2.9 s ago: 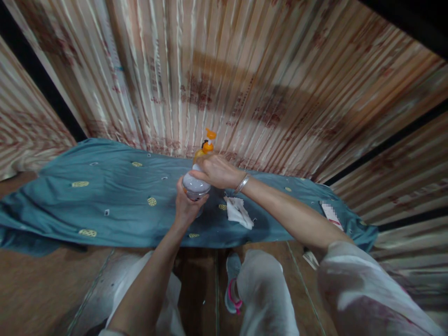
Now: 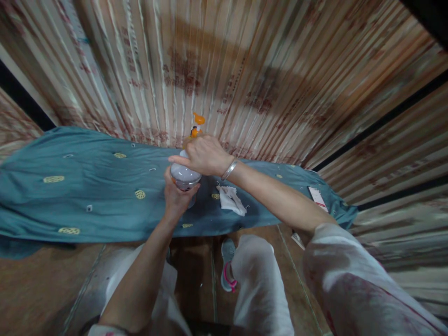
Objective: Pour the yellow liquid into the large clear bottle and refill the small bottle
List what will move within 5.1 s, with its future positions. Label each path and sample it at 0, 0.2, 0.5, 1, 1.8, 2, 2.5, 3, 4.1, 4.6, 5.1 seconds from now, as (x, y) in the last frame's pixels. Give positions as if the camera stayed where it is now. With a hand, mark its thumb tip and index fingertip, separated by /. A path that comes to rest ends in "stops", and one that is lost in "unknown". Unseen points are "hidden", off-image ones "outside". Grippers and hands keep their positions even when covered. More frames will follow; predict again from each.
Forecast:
small translucent screw cap: hidden hidden (185, 156) (184, 157) (184, 157) (193, 150) (209, 200) (205, 202) hidden hidden hidden
bottle of yellow liquid: (192, 140) (192, 140) (192, 140) (192, 140) (192, 140) (192, 140) (192, 140) (192, 140) (199, 144) (201, 145) (229, 146)
orange pump dispenser with tube: (197, 126) (197, 126) (197, 126) (197, 126) (197, 126) (197, 126) (197, 126) (197, 126) (198, 127) (201, 127) (227, 124)
left hand: (199, 184)/(174, 166) (199, 183)/(174, 166) (199, 184)/(174, 166) (199, 184)/(174, 167) (198, 184)/(174, 167) (198, 185)/(174, 167) (198, 185)/(175, 166) (198, 186)/(167, 164) (222, 200)/(207, 177) (224, 190)/(204, 169) (229, 187)/(207, 166)

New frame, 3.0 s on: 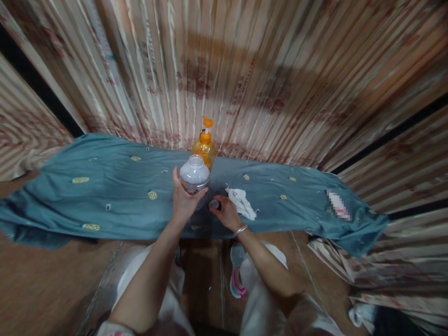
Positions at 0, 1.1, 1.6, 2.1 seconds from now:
bottle of yellow liquid: (204, 152) (203, 151) (205, 153) (225, 157)
orange pump dispenser with tube: (206, 130) (206, 129) (210, 129) (235, 125)
left hand: (207, 188)/(177, 166) (230, 202)/(216, 178) (233, 192)/(213, 171) (238, 190)/(216, 168)
right hand: (211, 209)/(211, 200) (200, 159)/(211, 136) (199, 159)/(208, 143) (220, 158)/(230, 142)

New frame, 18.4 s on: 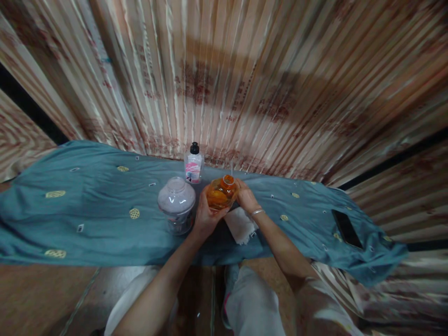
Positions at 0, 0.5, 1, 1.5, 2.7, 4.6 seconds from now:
large clear bottle: (177, 205) (177, 205) (177, 205) (177, 205) (176, 203) (190, 204)
bottle of yellow liquid: (221, 194) (220, 193) (220, 195) (221, 196) (217, 194) (251, 203)
orange pump dispenser with tube: (232, 169) (232, 176) (232, 184) stops

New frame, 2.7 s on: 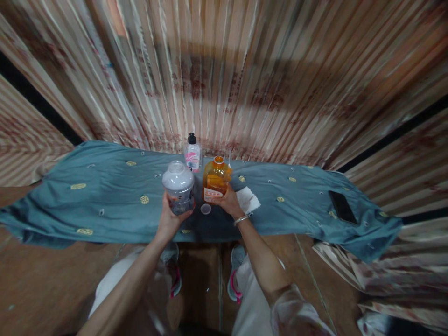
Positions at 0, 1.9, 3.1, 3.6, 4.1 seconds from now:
large clear bottle: (179, 188) (190, 187) (209, 178) (200, 178) (197, 179)
bottle of yellow liquid: (216, 180) (248, 187) hidden (244, 185) (243, 187)
left hand: (192, 209)/(173, 192) (204, 208)/(188, 200) (210, 204)/(196, 189) (206, 205)/(191, 192) (204, 206)/(188, 193)
right hand: (207, 200)/(218, 184) (237, 203)/(247, 191) unknown

